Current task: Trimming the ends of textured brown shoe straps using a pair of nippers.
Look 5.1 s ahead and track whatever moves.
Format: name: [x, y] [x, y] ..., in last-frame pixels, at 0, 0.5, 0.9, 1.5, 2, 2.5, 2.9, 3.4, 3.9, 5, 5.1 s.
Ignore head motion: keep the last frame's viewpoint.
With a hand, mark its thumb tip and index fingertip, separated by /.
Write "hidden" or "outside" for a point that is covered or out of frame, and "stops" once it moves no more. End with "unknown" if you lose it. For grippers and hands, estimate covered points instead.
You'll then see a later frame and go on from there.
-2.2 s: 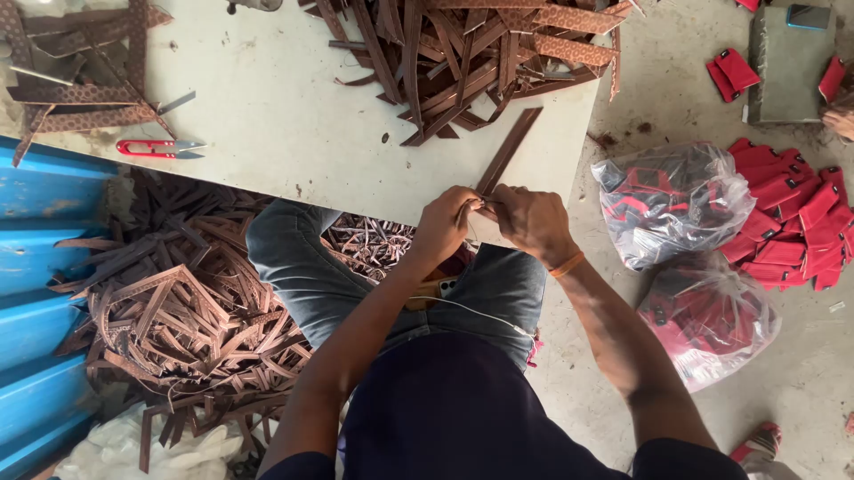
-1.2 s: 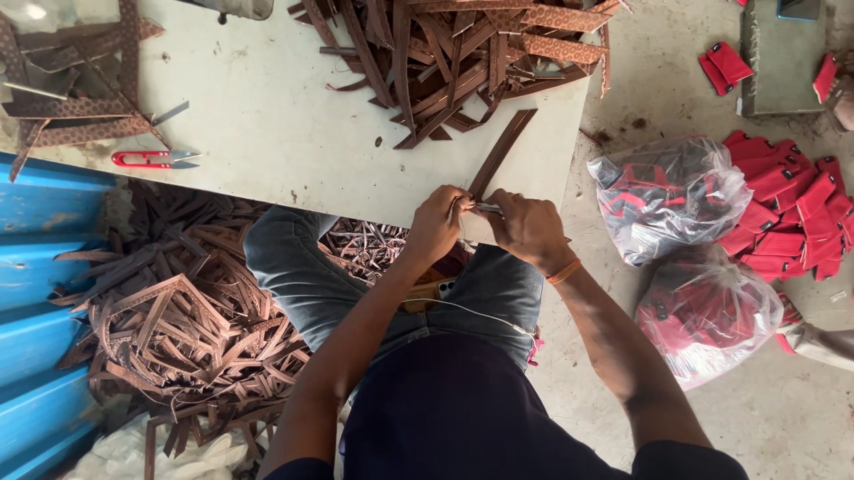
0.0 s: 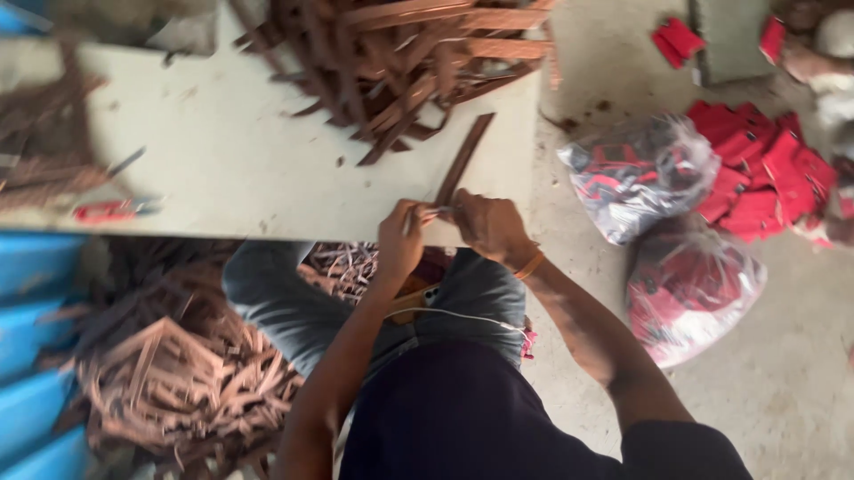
small metal nippers: [443, 212] [441, 214] [448, 214] [437, 210] [438, 213] [442, 210] [460, 221] [418, 252] [473, 217] [481, 239] [501, 212]
brown V-shaped shoe strap: [455, 173] [456, 174] [452, 172] [443, 173] [448, 175] [454, 172] [451, 182] [390, 228] hidden hidden hidden
left hand: [421, 206]/[426, 209] [414, 204]/[421, 208] [415, 213]/[417, 210] [416, 214]/[413, 212] [409, 203]/[414, 208] [396, 209]/[408, 206] [354, 280]/[348, 288] [376, 254]/[388, 257] [257, 301]/[275, 286] [490, 287]/[491, 288] [443, 200]/[447, 191]
right hand: [445, 213]/[461, 211] [447, 216]/[457, 212] [442, 222]/[454, 208] [437, 215]/[447, 204] [437, 216]/[445, 207] [438, 219]/[446, 200] [454, 229]/[459, 210] [412, 256]/[413, 245] [455, 215]/[453, 213] [493, 206]/[470, 231] [494, 194]/[471, 216]

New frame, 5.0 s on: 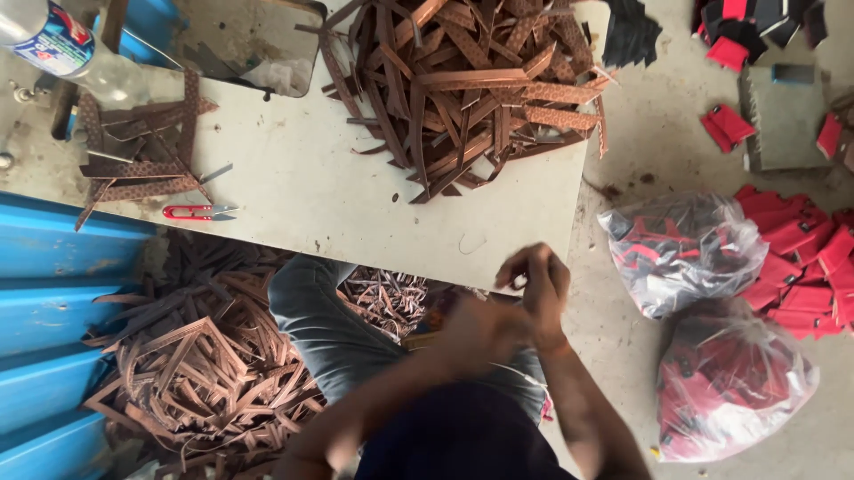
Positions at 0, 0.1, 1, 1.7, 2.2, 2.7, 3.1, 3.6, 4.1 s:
small metal nippers: [523, 275] [545, 253] [542, 262] [521, 277] [504, 257] [511, 237] [507, 250] [498, 249] [493, 250]
brown V-shaped shoe strap: hidden hidden [455, 223] [481, 227] [488, 214] [492, 208] stops
left hand: [527, 321]/[527, 324] [492, 234]/[497, 226] [450, 236]/[450, 237] [476, 250]/[467, 233] [470, 263]/[476, 248] [486, 254]/[482, 243] [483, 252]/[482, 243] stops
right hand: [540, 245]/[513, 266] [541, 235]/[515, 253] [536, 254]/[535, 250] [515, 281]/[520, 259] [506, 261]/[508, 241] [504, 235]/[517, 242] [492, 254]/[497, 256] [496, 253]/[502, 241] [501, 254]/[501, 248]

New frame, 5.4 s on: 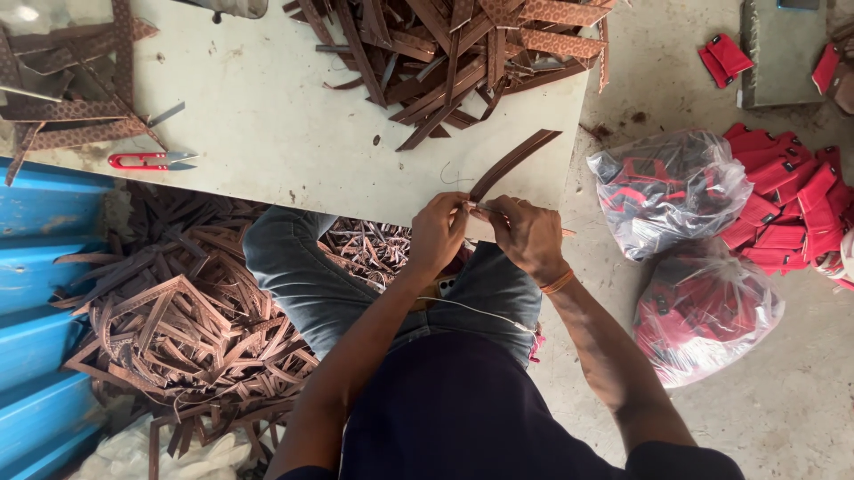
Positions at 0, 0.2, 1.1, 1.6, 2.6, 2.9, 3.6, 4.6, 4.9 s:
small metal nippers: [483, 211] [487, 208] [488, 206] [486, 207] [484, 204] [484, 208] [490, 209] [480, 205] [485, 230]
brown V-shaped shoe strap: [496, 173] [492, 168] [491, 168] [495, 179] [494, 171] [494, 172] [497, 171] [494, 169] [490, 200]
thin brown strap offcut: hidden hidden hidden hidden [436, 192] [442, 191] [454, 191] [423, 184] [415, 206]
left hand: [465, 206]/[467, 199] [465, 200]/[464, 197] [468, 211]/[466, 202] [467, 214]/[466, 202] [457, 199]/[461, 200] [457, 199]/[459, 203] [453, 189]/[447, 194] [441, 192]/[448, 196] [429, 209]/[441, 210]
right hand: [489, 211]/[493, 209] [494, 215]/[498, 213] [487, 209]/[499, 199] [491, 206]/[499, 201] [481, 206]/[494, 205] [485, 213]/[494, 204] [486, 214]/[496, 208] [472, 208]/[483, 201] [471, 229]/[489, 214]

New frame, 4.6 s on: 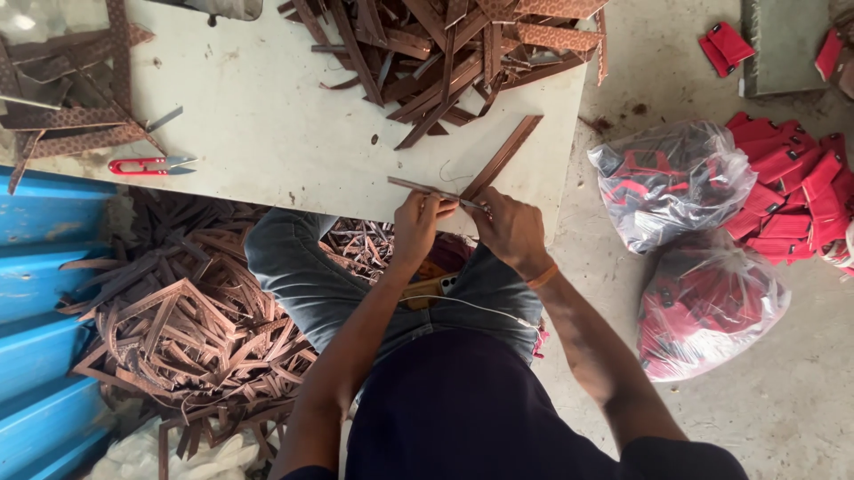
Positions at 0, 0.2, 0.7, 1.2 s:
small metal nippers: [476, 207] [482, 231] [510, 265] [502, 262]
brown V-shaped shoe strap: [490, 171] [486, 201] [467, 217] [453, 212]
thin brown strap offcut: [420, 188] [413, 210] [354, 204] hidden
left hand: [438, 196]/[445, 199] [427, 212]/[439, 213] [355, 211]/[351, 207] [394, 244]/[396, 261]
right hand: [469, 210]/[479, 203] [467, 230]/[486, 216] [495, 260]/[490, 259] [492, 255]/[488, 251]

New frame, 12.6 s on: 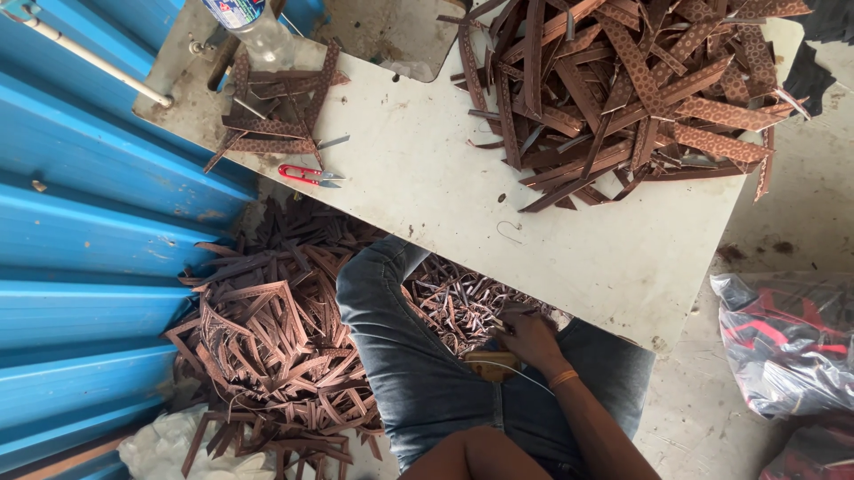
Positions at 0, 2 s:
left hand: [366, 321]/[376, 308] [395, 359]/[402, 343]

